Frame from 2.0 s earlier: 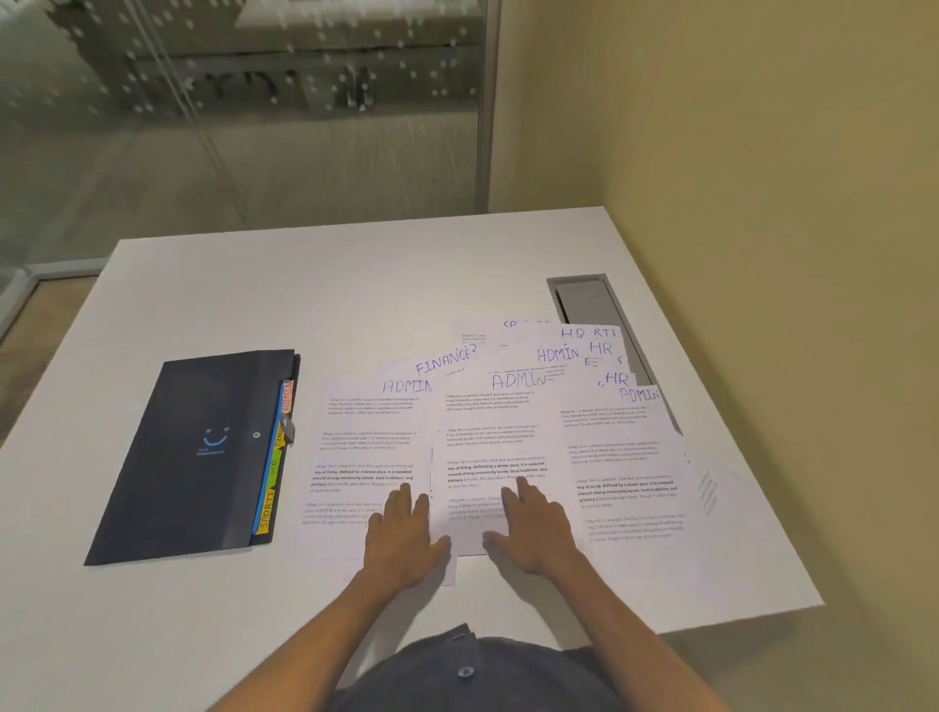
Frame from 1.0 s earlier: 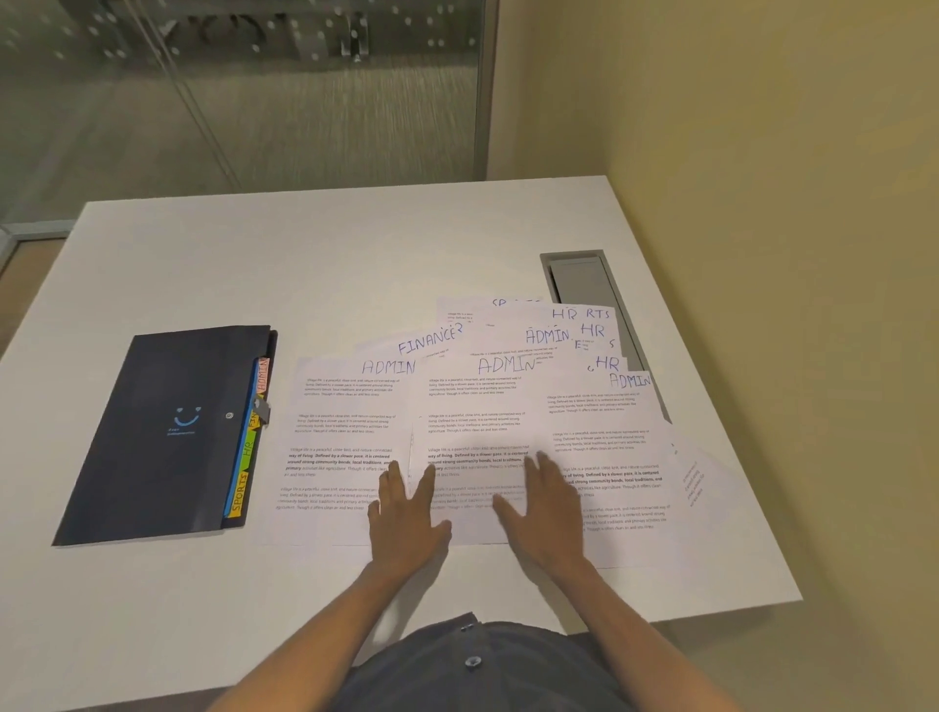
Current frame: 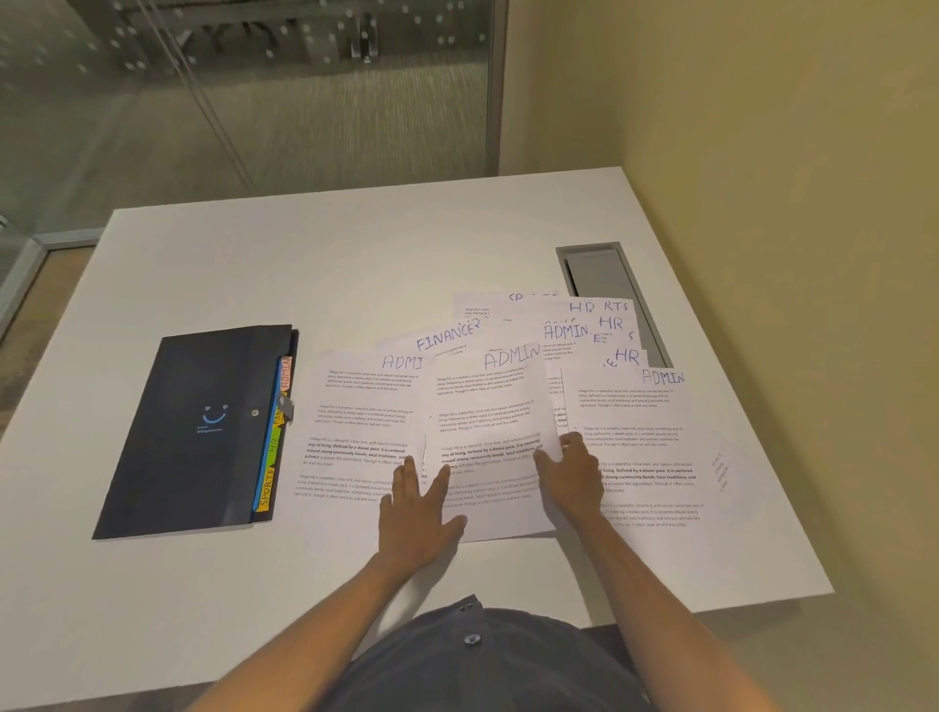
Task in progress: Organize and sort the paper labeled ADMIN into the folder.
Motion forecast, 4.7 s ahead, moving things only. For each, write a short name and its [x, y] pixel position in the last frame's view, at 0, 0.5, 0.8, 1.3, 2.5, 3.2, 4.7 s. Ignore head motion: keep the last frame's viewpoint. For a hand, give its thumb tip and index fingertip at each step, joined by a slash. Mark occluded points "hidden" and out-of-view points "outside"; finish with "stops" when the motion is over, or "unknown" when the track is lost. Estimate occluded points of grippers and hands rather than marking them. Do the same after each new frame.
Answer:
sheet labeled ADMIN: [487, 439] [489, 390] [402, 404] [286, 412] [343, 405] hidden hidden
sheet labeled ADMIN: [357, 440] [357, 440] [357, 440] [357, 440] [425, 385] [432, 410] [478, 425]
sheet labeled ADMIN: [641, 462] [641, 462] [641, 462] [641, 462] [641, 462] [641, 462] [673, 397]
left hand: [463, 515]/[443, 464] [428, 417]/[427, 411] [346, 428]/[349, 410] [231, 441]/[239, 424] [320, 429]/[326, 409] [399, 429]/[405, 411] [421, 427]/[424, 406]
right hand: [543, 452]/[556, 447] [555, 414]/[561, 406] [475, 417]/[469, 423] [393, 455]/[437, 449] [518, 388]/[523, 373] [521, 409]/[519, 409] [722, 384]/[712, 377]

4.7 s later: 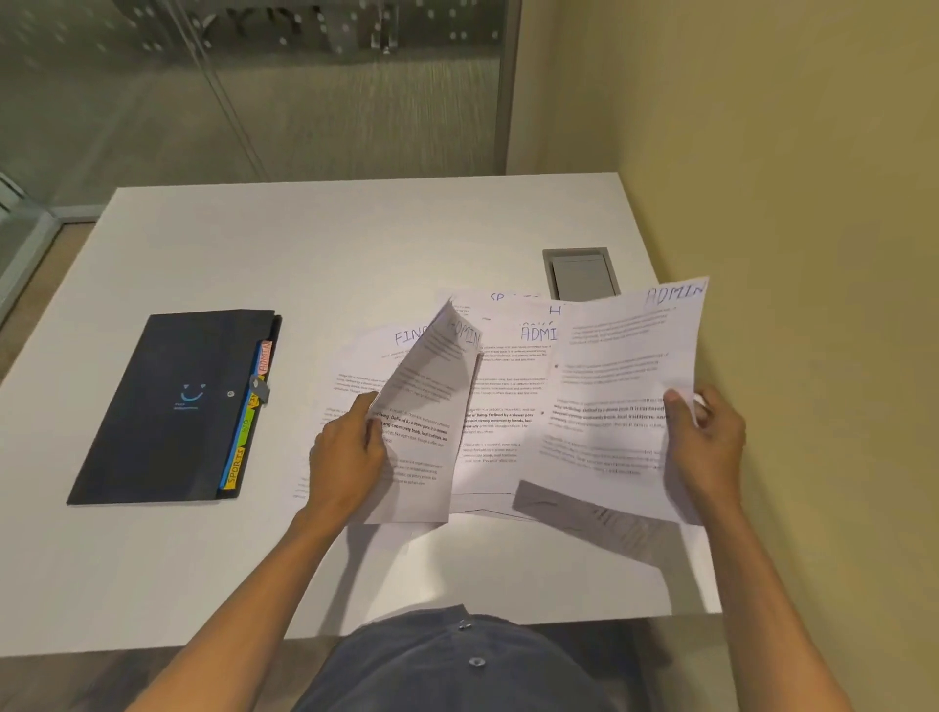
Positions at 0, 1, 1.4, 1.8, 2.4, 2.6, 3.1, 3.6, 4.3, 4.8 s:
sheet labeled ADMIN: [616, 404] [416, 416] [413, 400] [417, 404] [417, 398] [423, 394] hidden hidden hidden hidden
sheet labeled ADMIN: [506, 411] [506, 411] [524, 404] [521, 406] [574, 346] [546, 362] [511, 367] [501, 379] [317, 384] [270, 395]
sheet labeled ADMIN: [345, 433] [345, 433] [345, 433] [345, 433] [345, 433] [345, 433] [345, 433] [345, 433] [403, 428] [367, 441]
left hand: [375, 417]/[381, 397] [366, 400]/[380, 387] [366, 407]/[367, 379] [367, 415]/[366, 390] [372, 397]/[375, 382] [394, 392]/[403, 372] [439, 377]/[444, 363] [444, 404]/[457, 379] [264, 403]/[267, 387] [212, 416]/[216, 404]
right hand: [671, 395]/[663, 387] [488, 416]/[508, 400] [537, 421]/[581, 425] [547, 430]/[575, 426] [624, 376]/[625, 355] [593, 392]/[593, 370] [553, 396]/[558, 367] [540, 395]/[541, 379] [419, 421]/[442, 432] [372, 451]/[425, 436]

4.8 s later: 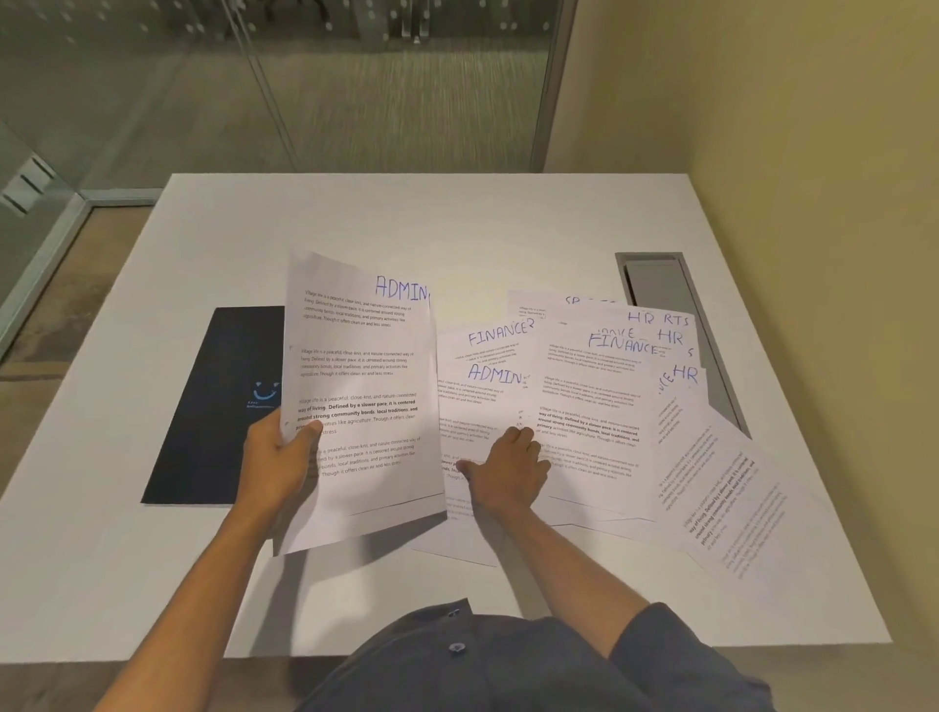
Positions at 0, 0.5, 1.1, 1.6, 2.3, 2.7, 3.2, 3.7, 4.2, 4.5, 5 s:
sheet labeled ADMIN: [364, 399] [384, 399] [414, 397] [489, 384] hidden hidden hidden hidden hidden hidden hidden
sheet labeled ADMIN: [469, 452] [483, 447] [577, 429] [628, 388] [619, 403] [593, 408] [582, 402] [582, 400] [593, 400] [586, 401] [554, 397]
sheet labeled FINANCE: [591, 421] [591, 421] [591, 421] [591, 421] [591, 421] [654, 412] [683, 417] [881, 404] stops
sheet labeled FINANCE: [720, 492] [720, 492] [720, 492] [720, 492] [720, 492] [720, 492] [720, 492] [697, 470] [694, 477] [710, 480] [725, 460]
left hand: [316, 422]/[315, 408] [336, 421]/[337, 402] [360, 405]/[367, 383] [473, 392]/[489, 378] [529, 415]/[529, 394] [507, 419]/[506, 395] [500, 415]/[499, 393] [498, 414]/[496, 389] [507, 411]/[505, 388] [501, 411]/[500, 386] [478, 408]/[472, 382]
right hand: [457, 460]/[510, 446] [482, 457]/[526, 441] [613, 394]/[615, 383] [651, 369]/[646, 355] [607, 396]/[610, 379] [655, 417]/[668, 418] [615, 450]/[647, 408] [648, 437]/[682, 397] [701, 459]/[736, 432] [749, 446]/[757, 443] [768, 432]/[783, 412]

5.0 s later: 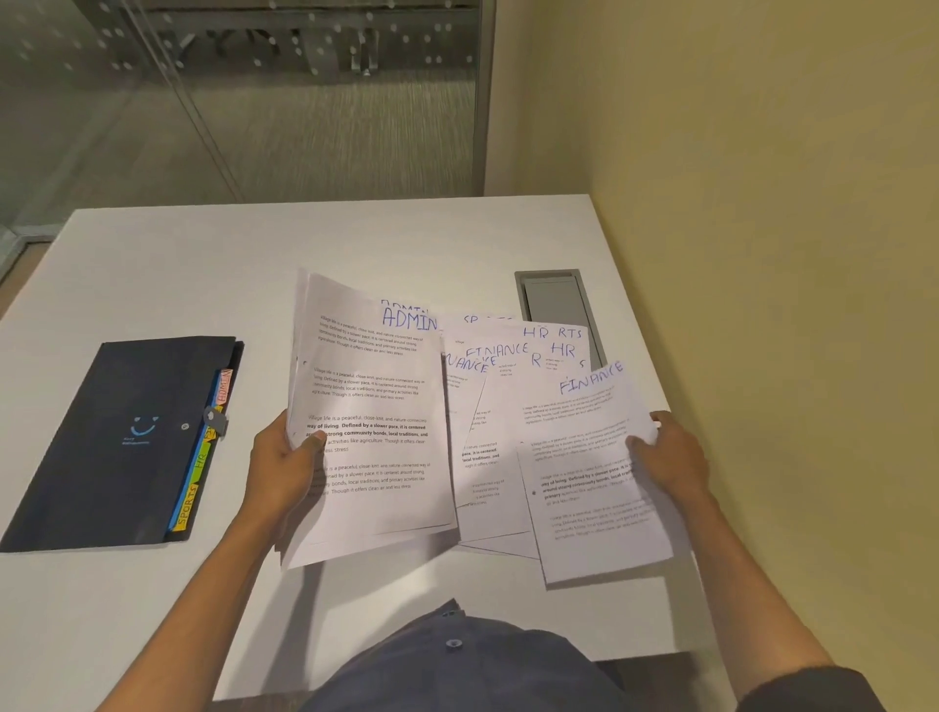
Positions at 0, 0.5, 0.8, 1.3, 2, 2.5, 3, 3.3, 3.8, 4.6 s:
sheet labeled ADMIN: [371, 420] [362, 427] [349, 438] [343, 432] [415, 402] [430, 423] [429, 422] [430, 424] [392, 372] [427, 381]
sheet labeled FINANCE: [464, 418] [464, 418] [435, 404] [431, 406] hidden hidden hidden hidden hidden hidden
left hand: [322, 434]/[319, 408] [312, 442]/[308, 419] [299, 452]/[293, 430] [295, 445]/[290, 424] [372, 426]/[372, 406] [391, 383]/[390, 369] [391, 385]/[393, 369] [380, 387]/[383, 379] [308, 370]/[312, 368] [361, 398]/[356, 389]
right hand: [633, 440]/[652, 420] [457, 455]/[487, 432] [430, 456]/[447, 420] [451, 434]/[477, 404] [458, 406]/[457, 390] [474, 374]/[473, 367] [478, 389]/[478, 375] [473, 411]/[471, 400] [487, 420]/[484, 412] [500, 407]/[504, 394]

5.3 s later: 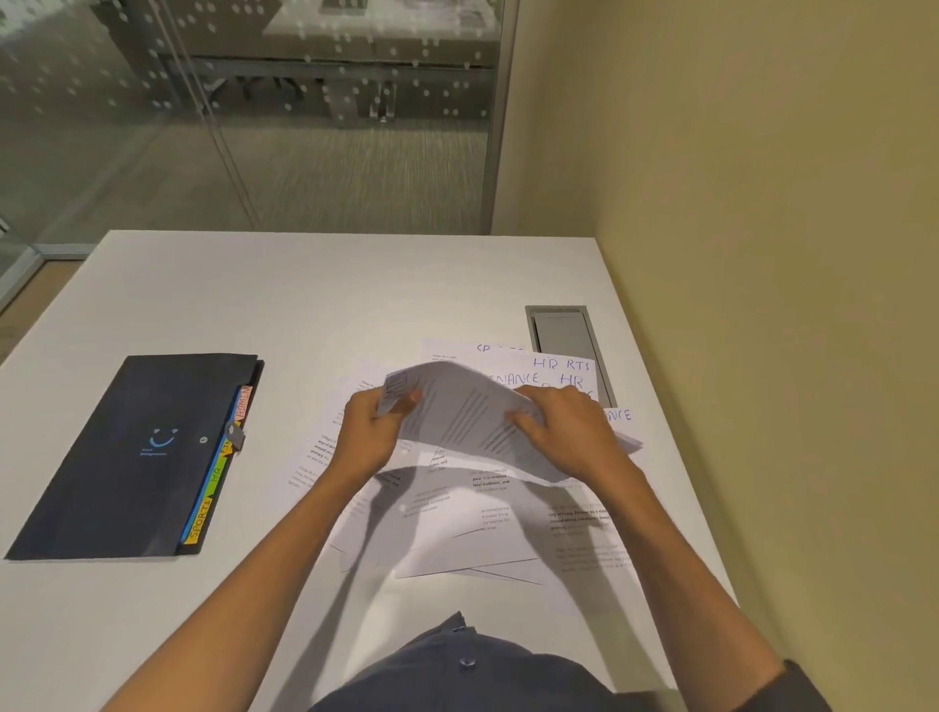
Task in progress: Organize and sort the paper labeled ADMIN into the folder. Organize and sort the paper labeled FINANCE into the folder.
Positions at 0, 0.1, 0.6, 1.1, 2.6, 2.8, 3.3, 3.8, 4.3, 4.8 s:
black expanding folder with smiley: [147, 451] [147, 451] [147, 451] [147, 451] [147, 451] [143, 445] [180, 422] [227, 419] [241, 419] [238, 406]
sheet labeled ADMIN: [472, 415] [464, 393] [479, 422] [449, 441] [333, 431] [327, 432] [283, 427] [296, 407] [283, 412] [281, 387]
left hand: [417, 384]/[412, 408] [417, 360]/[415, 378] [355, 310]/[366, 303] [344, 299]/[360, 292] [212, 461]/[163, 427] [209, 458]/[169, 426] [204, 414]/[204, 391] [256, 413]/[250, 384] [266, 411]/[262, 374] [264, 395]/[261, 367]
right hand: [512, 402]/[511, 406] [503, 389]/[505, 403] [524, 402]/[512, 390] [496, 416]/[487, 404] [368, 433]/[368, 430] [363, 432]/[362, 430] [328, 420]/[329, 416] [313, 400]/[325, 399] [294, 420]/[296, 413] [319, 418]/[320, 409]

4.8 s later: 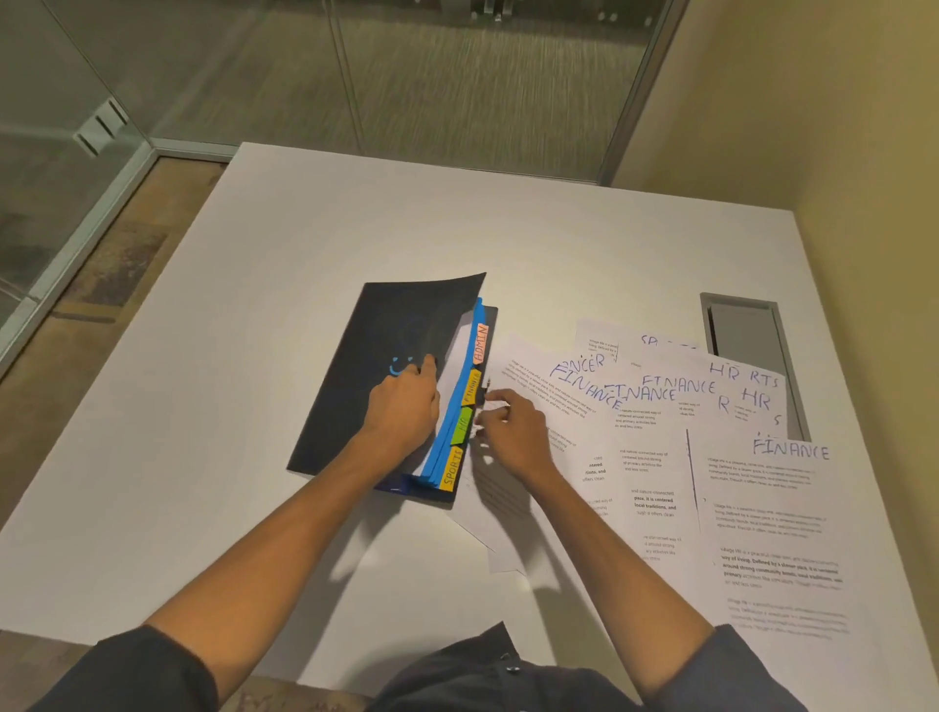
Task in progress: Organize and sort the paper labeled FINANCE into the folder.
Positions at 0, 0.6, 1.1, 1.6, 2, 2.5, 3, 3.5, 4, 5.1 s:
black expanding folder with smiley: [393, 382] [368, 371] stops
sheet labeled FINANCE: [534, 433] [532, 458] [575, 473] [690, 509] [702, 528] [689, 534] [679, 538] [635, 518] [659, 602] hidden
sheet labeled FINANCE: [778, 546] [778, 546] [778, 546] [778, 546] [767, 548] [767, 548] [780, 558] [831, 518] [732, 505] [577, 494]
left hand: [434, 382]/[428, 347] [497, 498]/[486, 444] [528, 488]/[511, 452] [614, 492]/[621, 475] [618, 501]/[636, 485] [616, 505]/[625, 485] [606, 502]/[609, 488] [577, 480]/[576, 469] [663, 503]/[681, 490] [550, 510]/[544, 486]
right hand: [491, 417]/[488, 404] [556, 496]/[582, 487] [618, 480]/[612, 470] [763, 510]/[750, 504] [802, 585]/[860, 585] [808, 589]/[872, 597] [825, 595]/[869, 595] [920, 553]/[930, 532] [808, 540]/[808, 507] [686, 513]/[720, 508]

